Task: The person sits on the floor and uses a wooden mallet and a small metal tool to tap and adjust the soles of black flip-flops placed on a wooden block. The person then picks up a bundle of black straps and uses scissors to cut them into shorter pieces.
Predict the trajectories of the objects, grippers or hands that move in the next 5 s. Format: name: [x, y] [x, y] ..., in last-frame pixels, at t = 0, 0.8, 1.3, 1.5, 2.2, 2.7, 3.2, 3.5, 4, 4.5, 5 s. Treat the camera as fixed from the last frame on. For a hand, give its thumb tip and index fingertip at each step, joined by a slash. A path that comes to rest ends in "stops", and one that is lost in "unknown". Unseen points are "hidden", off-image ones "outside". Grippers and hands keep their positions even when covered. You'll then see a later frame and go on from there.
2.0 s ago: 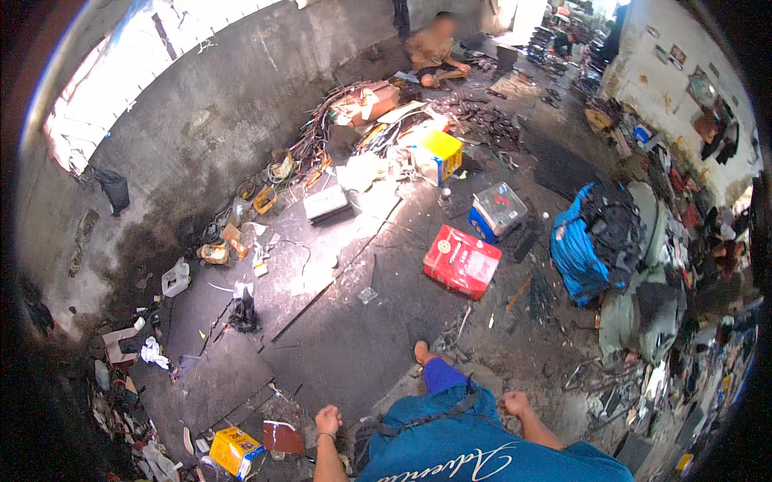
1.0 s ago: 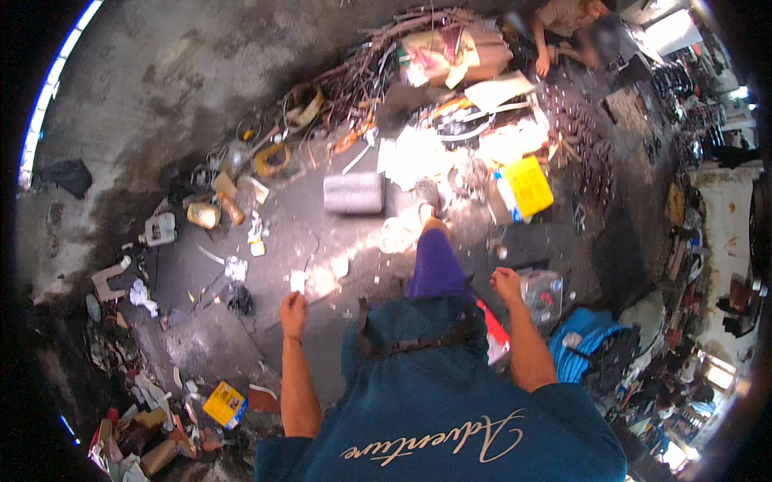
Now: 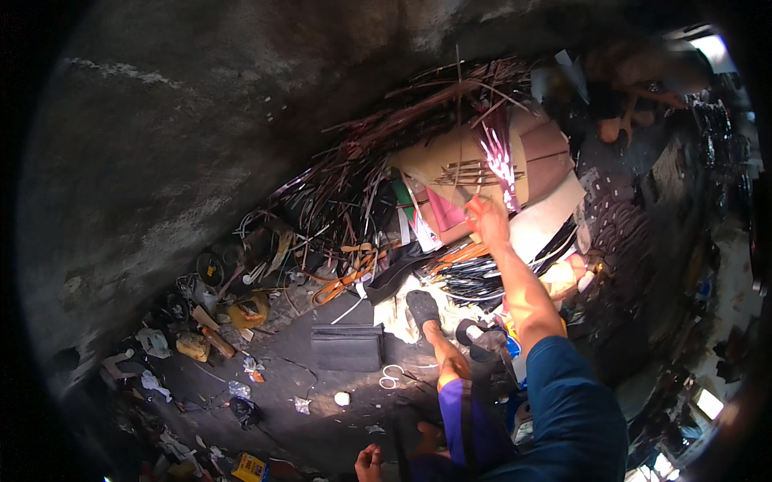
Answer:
orange-handled scissors: [472, 207] [363, 449] [334, 447] [303, 453] outside outside outside outside outside outside outside
left hand: [375, 454]/[373, 448] outside [493, 473]/[492, 470] [456, 481]/[456, 477] outside outside outside outside outside outside outside
right hand: [473, 208]/[474, 201] [355, 444]/[365, 442] [339, 452]/[346, 441] [313, 459]/[311, 449] outside outside outside outside outside outside outside

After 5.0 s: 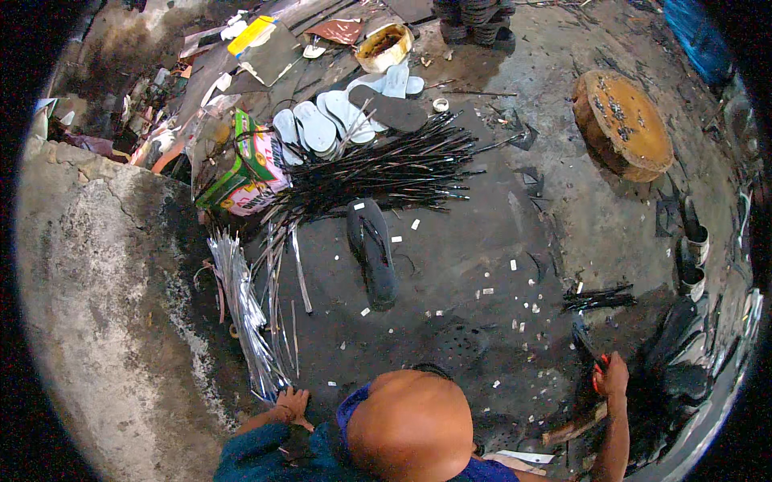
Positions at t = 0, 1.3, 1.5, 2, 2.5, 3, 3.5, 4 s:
orange-handled scissors: [596, 364] [582, 392] [617, 409] [552, 480] [535, 477] stops
large bundle of black straps: [380, 170] [432, 174] [404, 131] [562, 245] [597, 372] stops
single black strap: hidden hidden hidden hidden [452, 155] [456, 135] outside hidden
left hand: [314, 426]/[305, 397] [408, 194]/[404, 164] [387, 154]/[378, 122] unknown
right hand: [601, 367]/[610, 359] [572, 394]/[589, 392] [614, 406]/[617, 408] [560, 469]/[563, 469] outside [523, 392]/[540, 377] [580, 407]/[578, 393] outside

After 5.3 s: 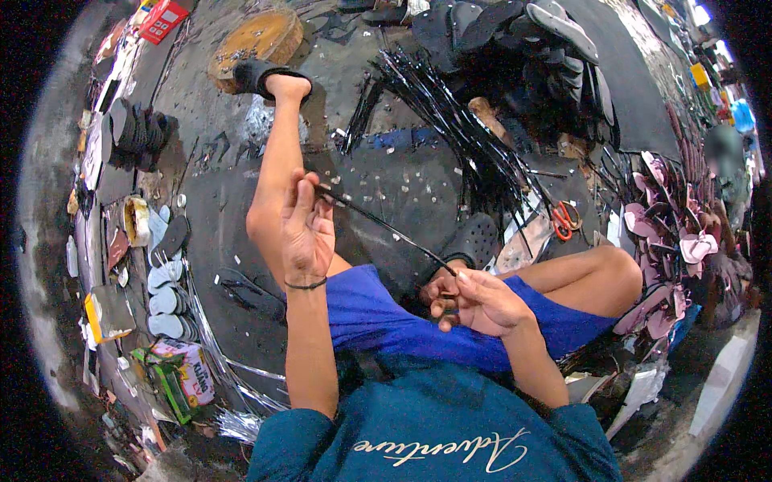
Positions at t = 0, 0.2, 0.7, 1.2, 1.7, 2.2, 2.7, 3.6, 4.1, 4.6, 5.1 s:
orange-handled scissors: [561, 217] [561, 217] [559, 218] [556, 219] [481, 227] [482, 235] [547, 229] [567, 221] stops
single black strap: [386, 227] [396, 218] [550, 139] [419, 171] [429, 182] [440, 197] [405, 192] [384, 237] stops
small bunch of black straps: hidden hidden hidden hidden hidden hidden hidden [433, 97] [456, 75] [464, 70] [436, 74]
left hand: [299, 185]/[299, 170] [304, 175]/[303, 161] [454, 165]/[447, 118] [412, 174]/[418, 177] [429, 186]/[433, 187] [431, 212]/[433, 208] [398, 209]/[395, 205] [435, 67]/[433, 62] [450, 58]/[448, 46] [467, 46]/[451, 20] [431, 65]/[420, 35]
right hand: [462, 277]/[437, 287] [479, 275]/[460, 286] [539, 177]/[535, 147] [549, 227]/[560, 220] [492, 200]/[456, 245] [488, 211]/[471, 257] [540, 210]/[533, 227] [470, 140]/[470, 129] [478, 115]/[472, 109] [494, 111]/[491, 96] [465, 98]/[457, 82]

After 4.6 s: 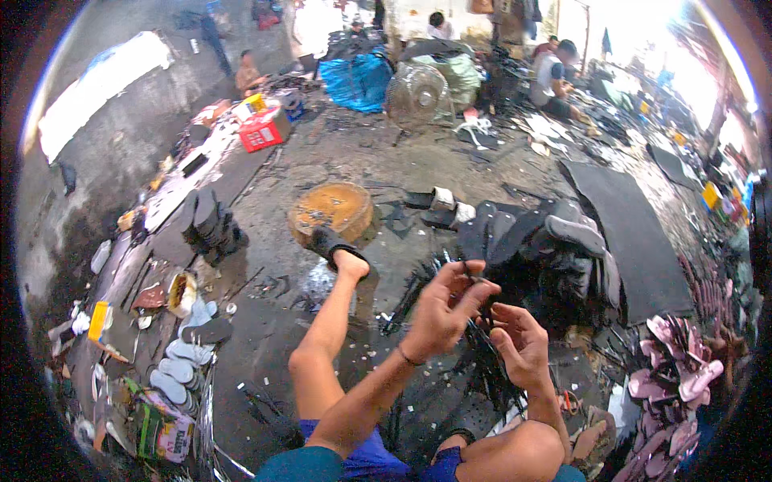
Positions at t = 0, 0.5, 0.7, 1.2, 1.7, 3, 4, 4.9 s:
small bunch of black straps: [478, 296] [459, 299] [464, 298] [462, 298] [393, 297] [420, 286] [445, 295] [359, 322]
left hand: [479, 284]/[474, 262] [456, 294]/[453, 269] [457, 298]/[454, 270] [459, 298]/[459, 279] [326, 187]/[341, 194] [442, 261]/[447, 255] [472, 288]/[471, 279] [252, 226]/[266, 248]
right hand: [495, 324]/[496, 313] [476, 316]/[473, 303] [477, 318]/[471, 307] [469, 313]/[466, 305] [471, 379]/[475, 374] [469, 321]/[465, 318] [471, 312]/[473, 301] [460, 375]/[450, 382]

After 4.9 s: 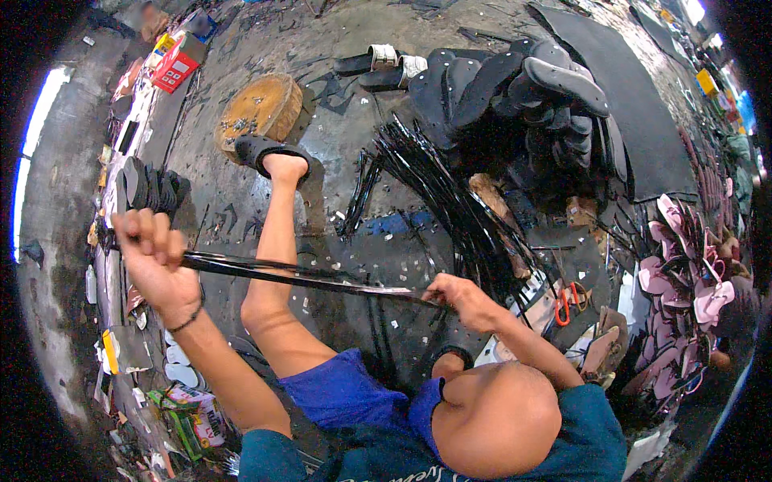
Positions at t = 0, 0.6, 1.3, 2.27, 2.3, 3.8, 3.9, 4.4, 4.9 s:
small bunch of black straps: [271, 271] [360, 221] [357, 209] [395, 226] [394, 227] [378, 186] [383, 204] [341, 224] [353, 224]
left hand: [111, 219]/[133, 235] [409, 207]/[398, 192] [380, 204]/[367, 188] [387, 231]/[419, 213] [389, 229]/[421, 214] [399, 163]/[407, 160] [418, 186]/[422, 179] [393, 202]/[374, 161] [392, 204]/[377, 170]
right hand: [438, 290]/[428, 296] [413, 244]/[408, 233] [390, 244]/[378, 220] [406, 244]/[428, 216] [406, 243]/[431, 214] [428, 241]/[424, 225] [431, 231]/[424, 212] [439, 249]/[433, 236] [430, 247]/[420, 230]

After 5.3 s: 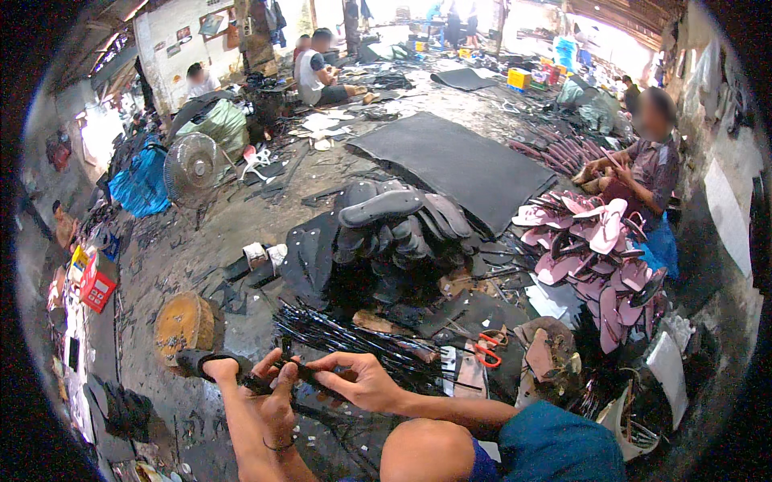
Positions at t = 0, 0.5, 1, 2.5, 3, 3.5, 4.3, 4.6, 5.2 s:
small bunch of black straps: [271, 381] [286, 374] [245, 417] [269, 383] [269, 382] [268, 387] [283, 382] [296, 384] [318, 389]
left hand: [292, 365]/[268, 357] [308, 361]/[297, 341] [147, 397]/[169, 397] [284, 359]/[284, 352] [293, 361]/[275, 345] [293, 367]/[276, 349] [294, 361]/[308, 357] [310, 364]/[308, 368] [317, 365]/[320, 370]
right hand: [319, 378]/[309, 370] [315, 386]/[313, 379] [353, 417]/[357, 416] [320, 373]/[317, 368] [314, 375]/[305, 357] [325, 382]/[317, 370] [316, 395]/[307, 387] [328, 397]/[308, 319] [339, 422]/[291, 361]

